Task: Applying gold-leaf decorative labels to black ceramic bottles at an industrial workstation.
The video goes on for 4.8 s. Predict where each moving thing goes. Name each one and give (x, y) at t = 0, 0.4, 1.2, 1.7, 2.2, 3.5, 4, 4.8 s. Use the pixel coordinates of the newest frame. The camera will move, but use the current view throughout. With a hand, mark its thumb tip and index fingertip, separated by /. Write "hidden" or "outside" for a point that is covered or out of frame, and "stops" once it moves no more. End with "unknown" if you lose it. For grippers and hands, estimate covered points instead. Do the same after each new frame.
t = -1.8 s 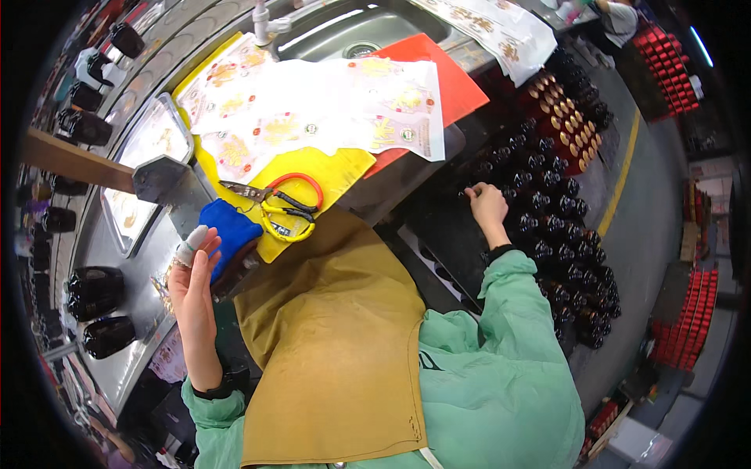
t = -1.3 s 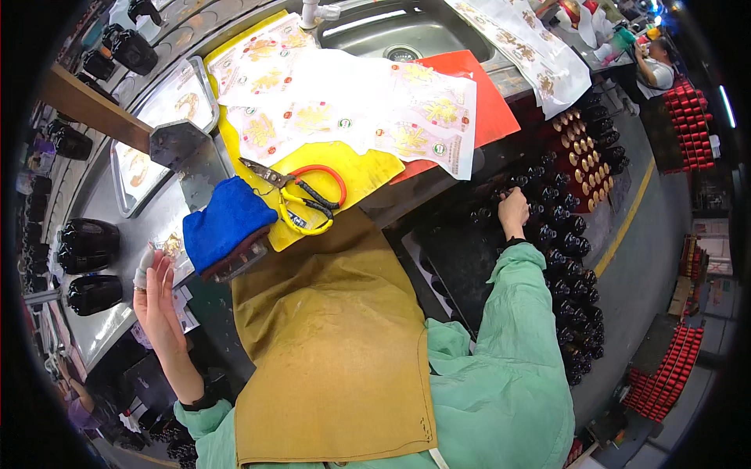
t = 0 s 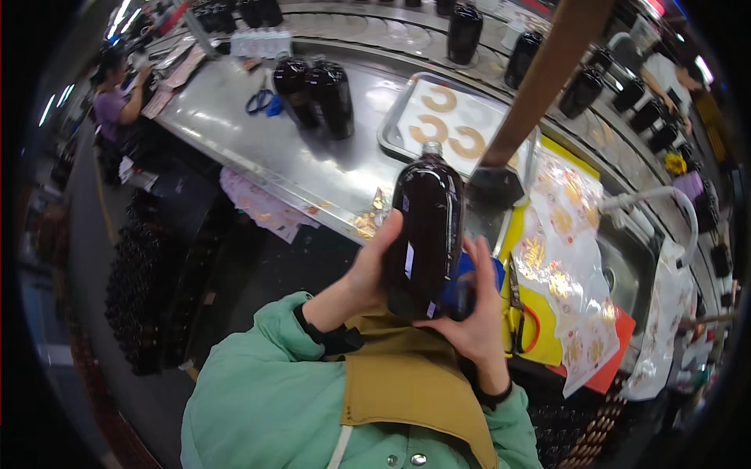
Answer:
black ceramic bottle: (424, 237) (485, 248) (470, 243) (462, 242) (474, 246) (483, 243) stops
gold-leaf decal label: hidden hidden (596, 323) (597, 310) (608, 267) (488, 240) stops
dark green scraper card: (465, 295) hidden hidden hidden hidden (532, 224) (530, 225) (525, 257)
left hand: (386, 204)/(439, 207) (457, 217)/(485, 227) (448, 300)/(451, 233) (439, 303)/(445, 238) (455, 314)/(451, 231) (483, 271)/(470, 220) (481, 270)/(472, 225) (481, 250)/(470, 210)
right hand: (435, 306)/(488, 245) (444, 306)/(522, 246) (597, 311)/(601, 303) (596, 294)/(600, 291) (616, 254)/(621, 253) (503, 208)/(513, 199) (500, 207)/(510, 200) (501, 236)/(517, 211)

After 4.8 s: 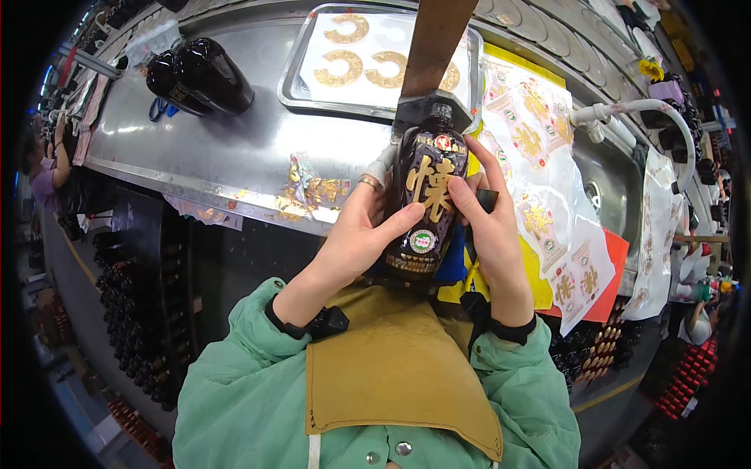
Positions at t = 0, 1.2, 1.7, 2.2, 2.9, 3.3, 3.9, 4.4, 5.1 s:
dark green scraper card: (485, 202) (484, 203) (486, 201) (485, 202) (486, 181) (486, 165) (476, 158) (406, 292) hidden
right hand: (447, 183)/(466, 143) (447, 185)/(465, 145) (447, 183)/(464, 148) (445, 183)/(464, 151) (443, 172)/(425, 145) (500, 167)/(493, 139) (489, 173)/(484, 161) (416, 309)/(400, 300) (425, 247)/(458, 203)

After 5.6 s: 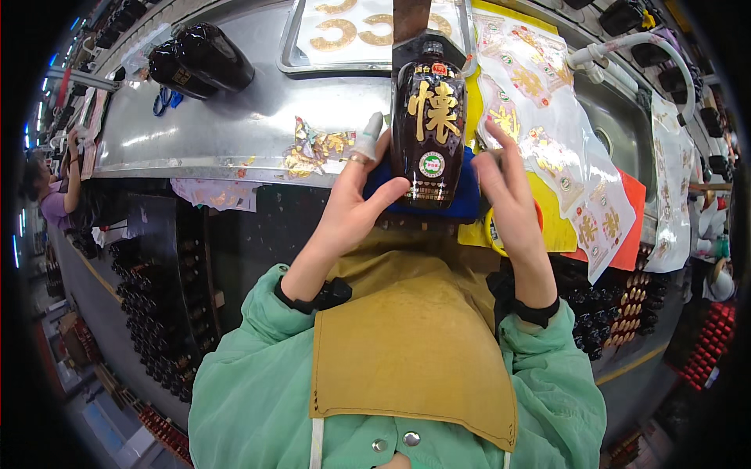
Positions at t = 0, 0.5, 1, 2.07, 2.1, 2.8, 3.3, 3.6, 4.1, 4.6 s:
dark green scraper card: hidden (490, 167) (497, 119) (485, 87) (486, 87) (483, 90) (488, 97) (482, 94) (484, 92) (438, 64)
left hand: (406, 180)/(379, 121) (420, 226)/(387, 159) (405, 148)/(384, 102) (425, 64)/(426, 60) (425, 64)/(426, 62) (419, 69)/(426, 69) (416, 64)/(430, 71) (417, 66)/(425, 71) (408, 68)/(410, 67) (450, 153)/(423, 99)
right hand: (465, 169)/(478, 133) (493, 162)/(498, 145) (495, 108)/(494, 93) (458, 71)/(451, 73) (459, 71)/(452, 73) (452, 75)/(448, 78) (463, 70)/(452, 73) (448, 78)/(449, 79) (451, 79)/(451, 80) (447, 60)/(437, 48)

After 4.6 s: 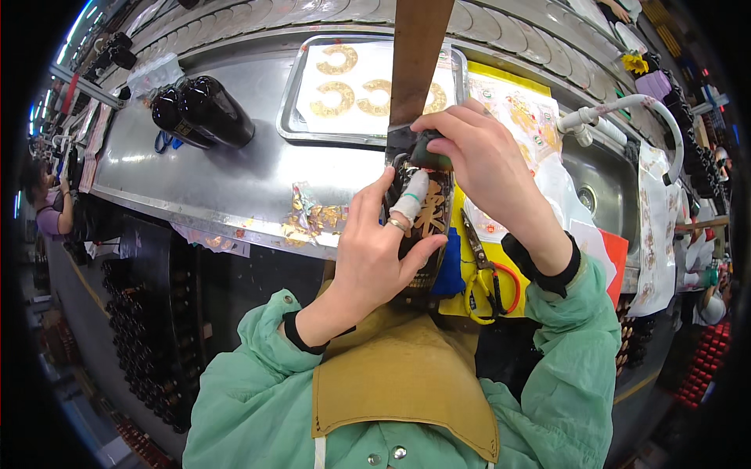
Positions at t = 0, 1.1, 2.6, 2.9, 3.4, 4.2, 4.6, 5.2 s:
gold-leaf decal label: (429, 209) (423, 208) (423, 205) (423, 205) (423, 204) (398, 196) (401, 199) (409, 196)
dark green scraper card: (429, 152) (482, 187) hidden hidden (455, 257) (487, 237) (479, 232) (454, 178)
left hand: (435, 239)/(413, 188) (427, 244)/(401, 186) (291, 242)/(347, 191) (260, 249)/(335, 190) (413, 340)/(391, 254) (400, 269)/(398, 213) (400, 266)/(416, 211) (389, 275)/(402, 232)
right hand: (439, 148)/(431, 136) (479, 176)/(480, 163) (403, 326)/(384, 309) (389, 315)/(385, 303) (448, 259)/(465, 240) (498, 224)/(501, 212) (490, 218)/(491, 205) (455, 174)/(467, 157)

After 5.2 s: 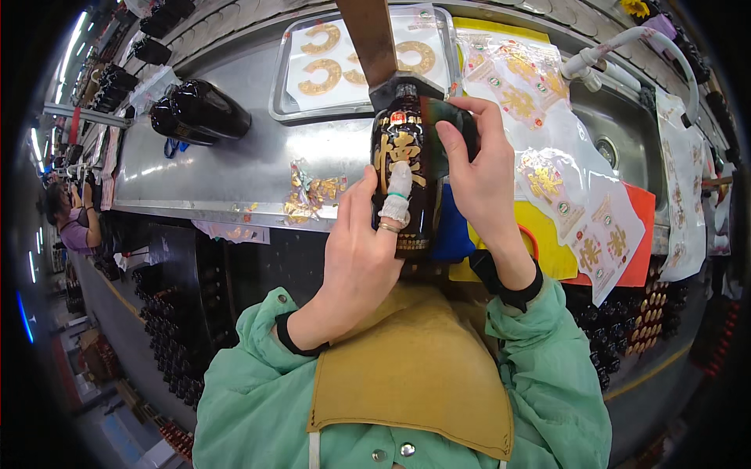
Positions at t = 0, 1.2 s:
gold-leaf decal label: (399, 156) (418, 165)
dark green scraper card: (444, 131) (415, 65)
left hand: (389, 242)/(394, 194) (448, 231)/(395, 141)
right hand: (443, 126)/(454, 107) (423, 77)/(406, 54)

